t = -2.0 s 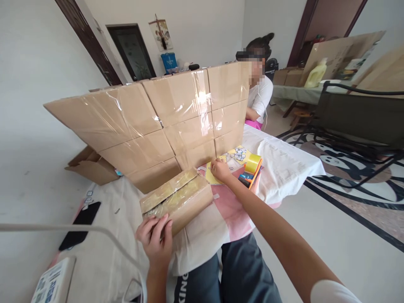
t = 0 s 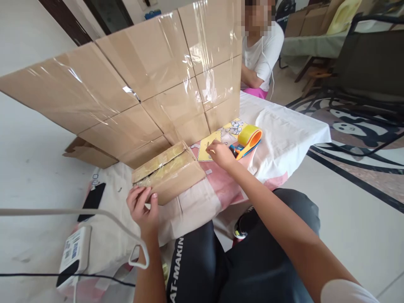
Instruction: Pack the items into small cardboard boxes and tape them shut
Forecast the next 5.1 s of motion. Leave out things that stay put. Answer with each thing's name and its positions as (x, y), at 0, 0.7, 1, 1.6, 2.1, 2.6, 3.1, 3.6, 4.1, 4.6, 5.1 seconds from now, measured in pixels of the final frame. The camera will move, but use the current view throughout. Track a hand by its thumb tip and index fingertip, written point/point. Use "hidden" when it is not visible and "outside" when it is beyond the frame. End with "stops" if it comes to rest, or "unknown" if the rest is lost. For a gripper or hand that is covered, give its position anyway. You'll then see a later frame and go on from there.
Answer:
small white label sticker: (206, 150) (210, 162) (202, 163) (202, 163) (202, 163) (203, 164) (202, 165) (201, 164) hidden hidden hidden
left hand: (155, 194)/(153, 189) (154, 193)/(149, 189) (148, 195)/(142, 193) (146, 193)/(145, 189) (140, 180)/(137, 174) (139, 182)/(139, 173) (139, 182)/(140, 173) (138, 183)/(139, 174) (138, 183)/(138, 173) (140, 183)/(139, 173) (138, 180)/(134, 171)
right hand: (210, 152)/(207, 155) (210, 164)/(211, 164) (204, 165)/(205, 167) (205, 163)/(207, 166) (204, 165)/(203, 166) (202, 165)/(201, 167) (204, 166)/(203, 167) (203, 167)/(198, 167) (206, 185)/(197, 171) (195, 171)/(191, 164) (196, 205)/(194, 186)

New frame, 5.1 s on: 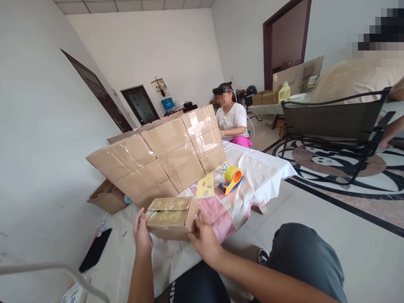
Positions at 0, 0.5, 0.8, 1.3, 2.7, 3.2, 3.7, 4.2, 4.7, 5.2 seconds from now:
small taped cardboard box: (172, 218) (172, 218) (171, 217) (258, 159) (237, 148) stops
small cardboard box with notched flaps: (107, 198) (107, 198) (107, 198) (107, 198) (109, 195) (114, 194) (109, 195) (102, 201) (103, 196) (99, 195)
pink and white wet wipes pack: (128, 200) hidden hidden hidden hidden (130, 190) (128, 191) (126, 197) (127, 193) (124, 193)
left hand: (147, 216)/(144, 210) (146, 217)/(145, 211) (141, 222)/(152, 216) (161, 218)/(165, 215) (99, 206)/(94, 207) unknown
right hand: (193, 236)/(191, 219) (193, 246)/(194, 201) (190, 236)/(193, 194) (255, 168)/(277, 150) unknown

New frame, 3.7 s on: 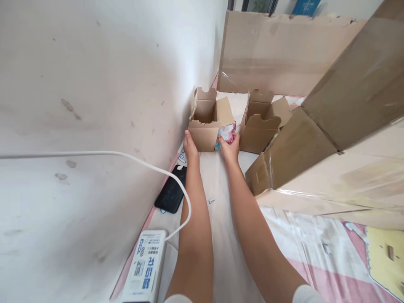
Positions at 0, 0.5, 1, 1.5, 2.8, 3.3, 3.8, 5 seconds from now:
small cardboard box with notched flaps: (206, 123) (196, 124) (202, 118) (204, 115) hidden hidden hidden hidden
pink and white wet wipes pack: (227, 134) (219, 139) (226, 136) (227, 136) outside outside outside outside
left hand: (185, 130)/(192, 128) (174, 133)/(182, 131) (178, 132)/(186, 131) (178, 140)/(185, 136) unknown
right hand: (219, 137)/(229, 134) (226, 134)/(230, 134) (236, 135)/(229, 128) (237, 134)/(229, 125) unknown

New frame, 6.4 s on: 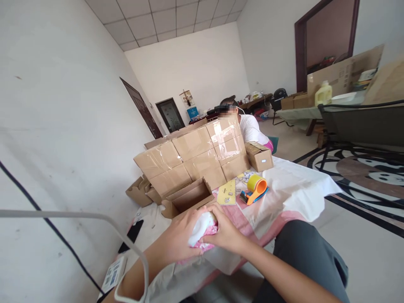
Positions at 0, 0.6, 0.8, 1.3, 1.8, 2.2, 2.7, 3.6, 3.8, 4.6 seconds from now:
small cardboard box with notched flaps: (188, 200) (188, 200) (188, 200) (188, 200) (188, 200) (188, 200) (189, 206) (199, 219) (198, 222) (196, 217)
pink and white wet wipes pack: (203, 230) (186, 187) (182, 188) (182, 187) (183, 194) (185, 200) (192, 201) (199, 216) (199, 216) hidden
right hand: (199, 241)/(203, 215) (190, 187)/(195, 170) (184, 189)/(181, 178) (188, 190)/(183, 177) (188, 195)/(182, 183) (192, 201)/(184, 191) (197, 194)/(196, 193) (217, 202)/(212, 200) (218, 205)/(212, 205) (222, 206)/(212, 190)

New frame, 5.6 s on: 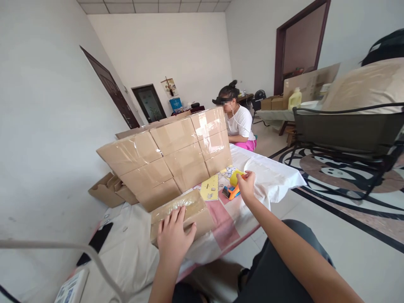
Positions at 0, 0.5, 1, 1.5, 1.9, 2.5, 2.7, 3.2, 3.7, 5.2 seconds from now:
orange and blue tape dispenser with yellow tape: (234, 185) (235, 184) (234, 182) (233, 181) (234, 181) (224, 187) (222, 189) (221, 198) hidden (221, 199)
left hand: (188, 222)/(184, 207) (188, 223)/(183, 207) (188, 223)/(184, 207) (189, 223)/(184, 207) (189, 223)/(181, 206) (225, 210)/(220, 203) (225, 208)/(221, 202) (224, 206)/(224, 214) (225, 207)/(223, 217) (227, 216)/(225, 216)
right hand: (238, 174)/(244, 172) (230, 179)/(234, 179) (231, 177)/(232, 174) (230, 172)/(231, 172) (232, 172)/(232, 171) (220, 182)/(222, 178) (217, 187)/(219, 181) (226, 181)/(222, 192) unknown

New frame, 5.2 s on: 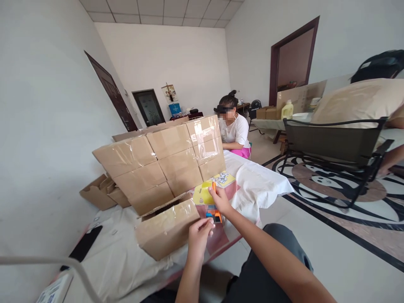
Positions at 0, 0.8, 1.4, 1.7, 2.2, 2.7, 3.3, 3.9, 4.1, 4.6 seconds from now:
orange and blue tape dispenser with yellow tape: (211, 203) (211, 202) (212, 202) (211, 203) (219, 194) stops
right hand: (208, 187)/(214, 196) (208, 188)/(216, 196) (209, 187)/(217, 195) (209, 186)/(217, 195) (220, 175)/(224, 188) (219, 175)/(223, 187) (217, 178)/(226, 187) (218, 182)/(215, 184) stops

